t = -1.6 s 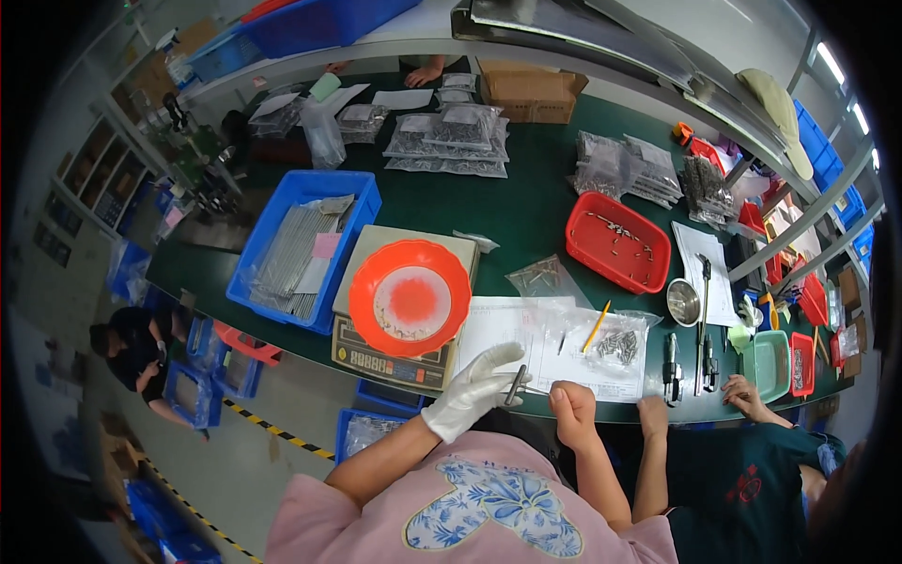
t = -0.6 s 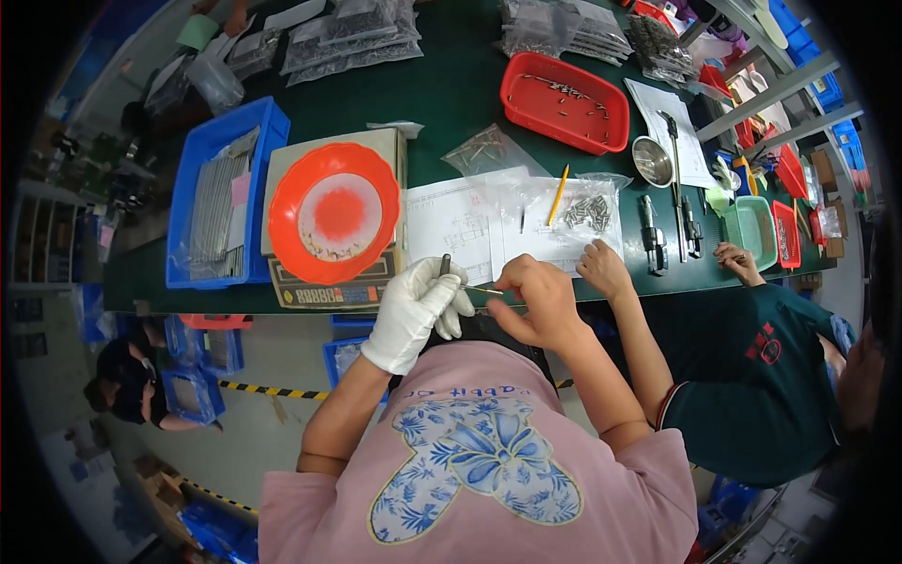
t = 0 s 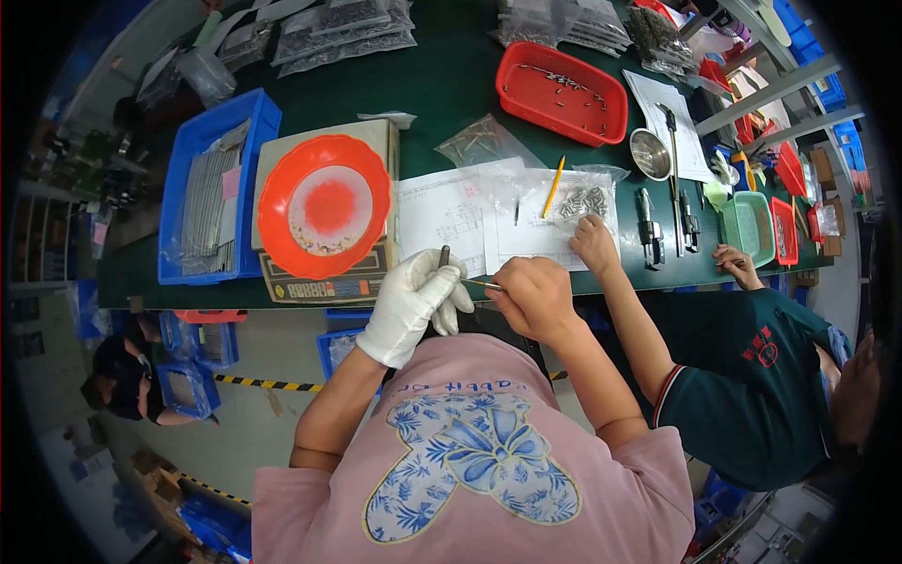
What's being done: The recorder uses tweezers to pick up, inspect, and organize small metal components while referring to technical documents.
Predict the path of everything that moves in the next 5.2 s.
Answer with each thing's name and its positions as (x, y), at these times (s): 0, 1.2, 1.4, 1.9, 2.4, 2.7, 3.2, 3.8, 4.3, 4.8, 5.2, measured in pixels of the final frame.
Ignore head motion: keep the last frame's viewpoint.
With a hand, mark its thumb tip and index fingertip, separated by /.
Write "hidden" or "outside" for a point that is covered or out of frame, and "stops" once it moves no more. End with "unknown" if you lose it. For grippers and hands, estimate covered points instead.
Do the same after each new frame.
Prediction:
dark cylindrical metal gauge: (444, 257) (462, 287) (455, 282) (439, 270) (431, 263) (429, 262) (429, 262) (428, 262) (432, 259) (436, 253) (428, 252)
thin metal pin: (479, 283) (480, 276) (488, 284) (470, 281) (470, 277) (470, 276) (468, 274) (467, 274) (468, 271) (475, 265) (467, 265)
small metal sleeve: (498, 288) hidden hidden hidden (487, 277) (484, 275) (483, 273) (479, 272) (481, 271) stops
left hand: (450, 268)/(460, 275) (468, 285)/(477, 270) (475, 282)/(478, 272) (461, 279)/(459, 287) (449, 265)/(455, 290) (450, 265)/(456, 289) (449, 265)/(455, 289) (450, 265)/(455, 287) (452, 260)/(457, 284) (456, 256)/(460, 278) (447, 253)/(453, 280)
right hand: (491, 292)/(504, 286) (504, 264)/(510, 293) (500, 272)/(506, 293) (487, 275)/(490, 285) (486, 283)/(490, 276) (487, 278)/(489, 273) (486, 278)/(487, 269) (486, 271)/(484, 271) (482, 278)/(482, 275) (492, 263)/(488, 272) (480, 277)/(483, 264)

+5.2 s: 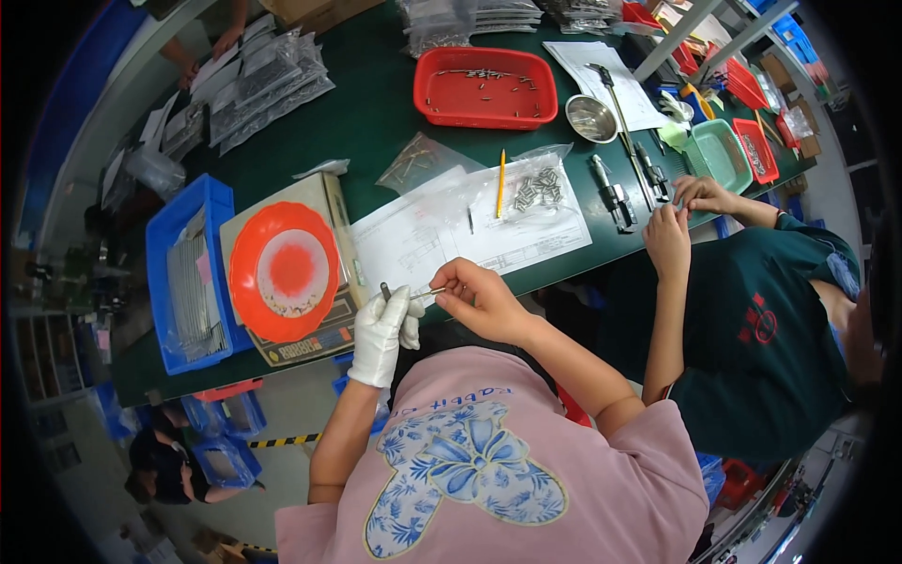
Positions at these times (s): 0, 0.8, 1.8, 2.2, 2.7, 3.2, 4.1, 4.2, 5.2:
dark cylindrical metal gauge: (385, 292) (382, 290) (363, 308) (359, 323) (371, 312) (370, 307) (376, 316) (376, 331) (375, 377)
thin metal pin: (424, 293) (417, 296) hidden hidden hidden hidden (422, 316) (422, 330) (410, 358)
small metal sleeve: hidden hidden hidden hidden (530, 214) (518, 243) (442, 313) (445, 324) (419, 368)
left hand: (401, 288)/(416, 311) (398, 287)/(413, 310) (375, 306)/(389, 309) (372, 321)/(385, 321) (383, 310)/(397, 312) (382, 304)/(398, 306) (390, 314)/(408, 311) (393, 328)/(410, 321) (395, 370)/(396, 349)
right hand: (440, 302)/(440, 287) (434, 301)/(435, 295) (544, 229)/(546, 228) (530, 212)/(536, 213) (525, 218)/(533, 215) (517, 243)/(520, 239) (447, 316)/(447, 308) (450, 325)/(448, 317) (442, 374)/(438, 375)

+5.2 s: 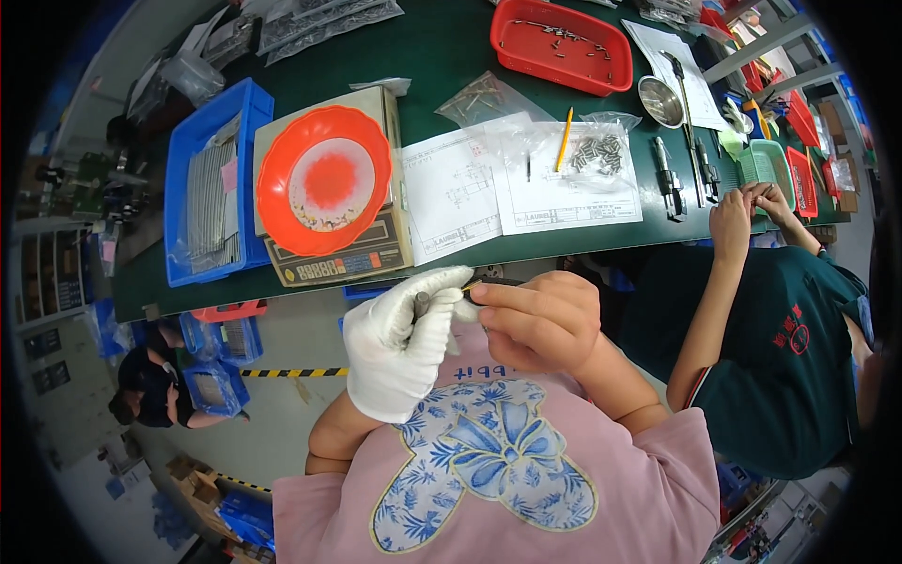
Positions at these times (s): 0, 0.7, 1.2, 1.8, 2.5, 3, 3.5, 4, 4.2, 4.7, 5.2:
dark cylindrical metal gauge: (421, 303) (416, 289) (412, 279) (425, 235) (421, 252) (417, 266) (400, 253) (412, 257) (414, 253) (436, 262) (445, 261)
thin metal pin: (468, 286) (470, 279) (471, 274) (469, 236) (373, 285) (390, 334) (457, 278) (463, 278) (463, 273) (486, 274) (491, 274)
small metal sleeve: (475, 300) (490, 296) (501, 293) (495, 286) (488, 278) (494, 286) (481, 284) (485, 282) (486, 277) (501, 275) hidden
left hand: (447, 298)/(453, 274) (459, 293)/(464, 271) (442, 275)/(458, 265) (444, 234)/(461, 228) (409, 224)/(398, 282) (430, 266)/(417, 319) (425, 238)/(438, 264) (435, 240)/(444, 264) (439, 242)/(446, 258) (460, 263)/(459, 278) (466, 264)/(467, 269)
right hand: (499, 312)/(498, 311) (506, 299)/(505, 295) (508, 287)/(512, 281) (501, 272)/(501, 263) (497, 276)/(492, 264) (504, 286)/(500, 275) (497, 280)/(493, 270) (500, 277)/(497, 269) (495, 279)/(495, 268) (504, 273)/(513, 293) (499, 273)/(509, 292)

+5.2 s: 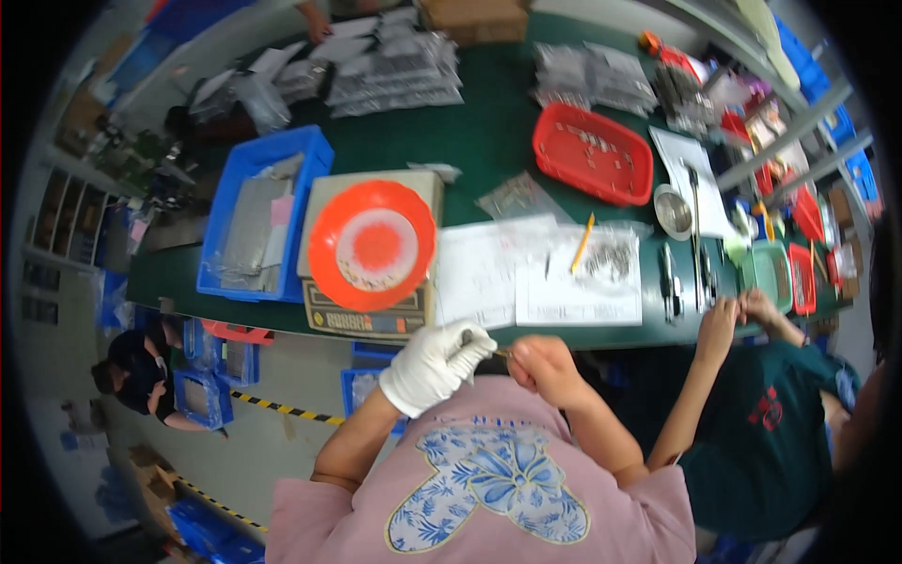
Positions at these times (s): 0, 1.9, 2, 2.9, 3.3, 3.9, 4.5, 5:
dark cylindrical metal gauge: (467, 337) hidden hidden (421, 335) (431, 337) (431, 340) (433, 342) (438, 346)
thin metal pin: (502, 354) (505, 336) (501, 337) (447, 341) (457, 342) (467, 350) stops
left hand: (483, 342)/(484, 346) (479, 344)/(489, 321) (476, 342)/(486, 321) (416, 335)/(430, 316) (421, 346)/(433, 309) (433, 361)/(447, 339) (441, 363)/(459, 346) (449, 364)/(472, 348)
right hand: (509, 354)/(514, 371) (521, 331)/(530, 355) (520, 331)/(529, 355) (473, 339)/(484, 362) (485, 340)/(494, 360) (494, 342)/(501, 364) (482, 350)/(497, 369) (484, 357)/(499, 372)

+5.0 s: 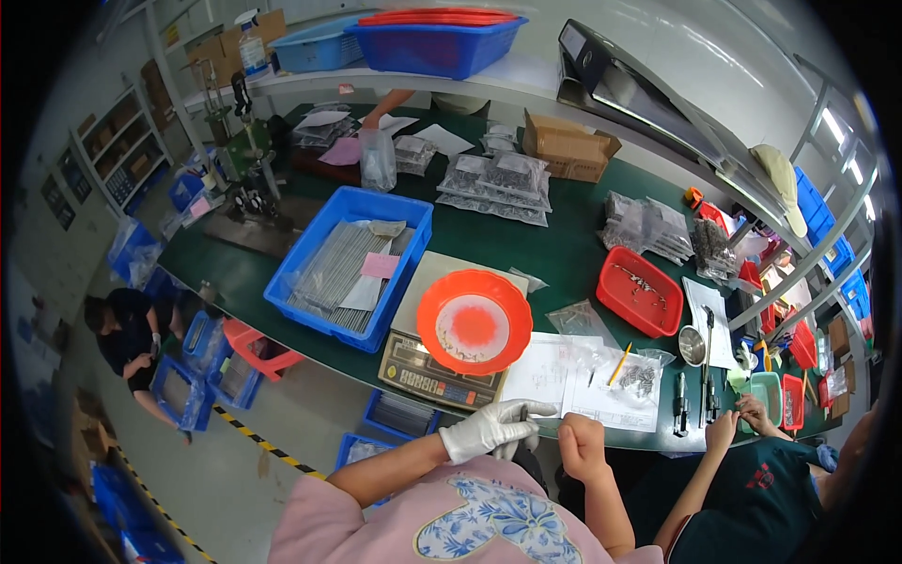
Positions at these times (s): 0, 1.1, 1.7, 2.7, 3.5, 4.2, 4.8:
left hand: (533, 428)/(548, 420) (522, 419)/(538, 412) (526, 415)/(541, 391) (529, 425)/(542, 410) (537, 423)/(545, 415) (537, 422)/(543, 412) (536, 409)/(525, 428)
right hand: (563, 425)/(568, 441) (568, 421)/(568, 439) (566, 417)/(566, 435) (567, 416)/(567, 434) (567, 418)/(567, 434) (559, 425)/(564, 438) (545, 433)/(559, 436)

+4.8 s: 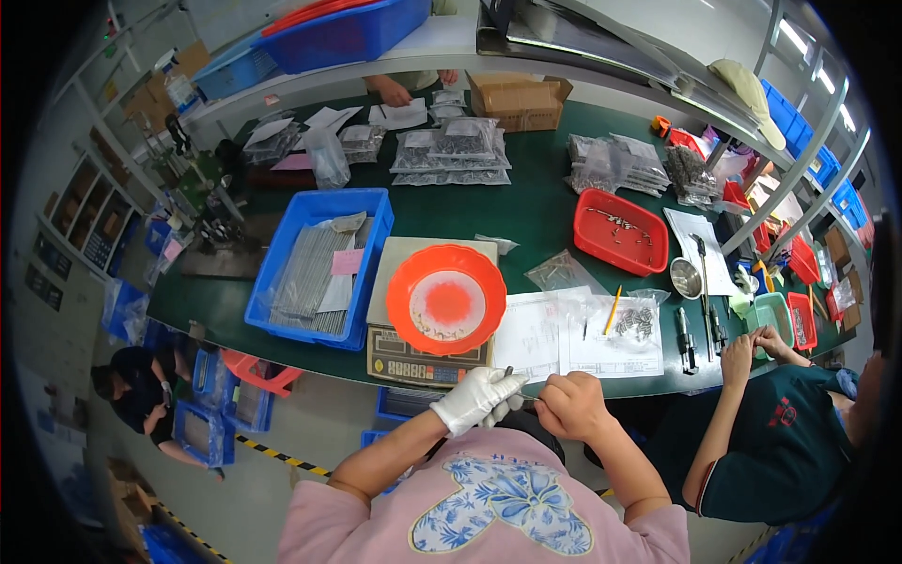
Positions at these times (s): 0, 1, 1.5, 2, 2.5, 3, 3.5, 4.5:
dark cylindrical metal gauge: (507, 374) (503, 366) (500, 370) (498, 364) (500, 360) (504, 352) (502, 350) (494, 361)
thin metal pin: (527, 398) (523, 384) (527, 378) (523, 381) (525, 375) (530, 364) (533, 363) (524, 376)
small metal sleeve: (538, 400) hidden hidden (537, 382) (536, 374) (542, 364) (546, 362) hidden
left hand: (523, 377)/(516, 398) (510, 376)/(513, 387) (518, 375)/(515, 378) (513, 367)/(512, 388) (515, 363)/(517, 382) (519, 353)/(520, 373) (519, 351)/(520, 372) (512, 365)/(512, 383)
right hand: (538, 400)/(553, 401) (535, 381)/(544, 400) (540, 376)/(545, 395) (538, 390)/(540, 385) (540, 380)/(540, 377) (548, 362)/(546, 366) (543, 360)/(541, 363) (536, 379)/(535, 387)

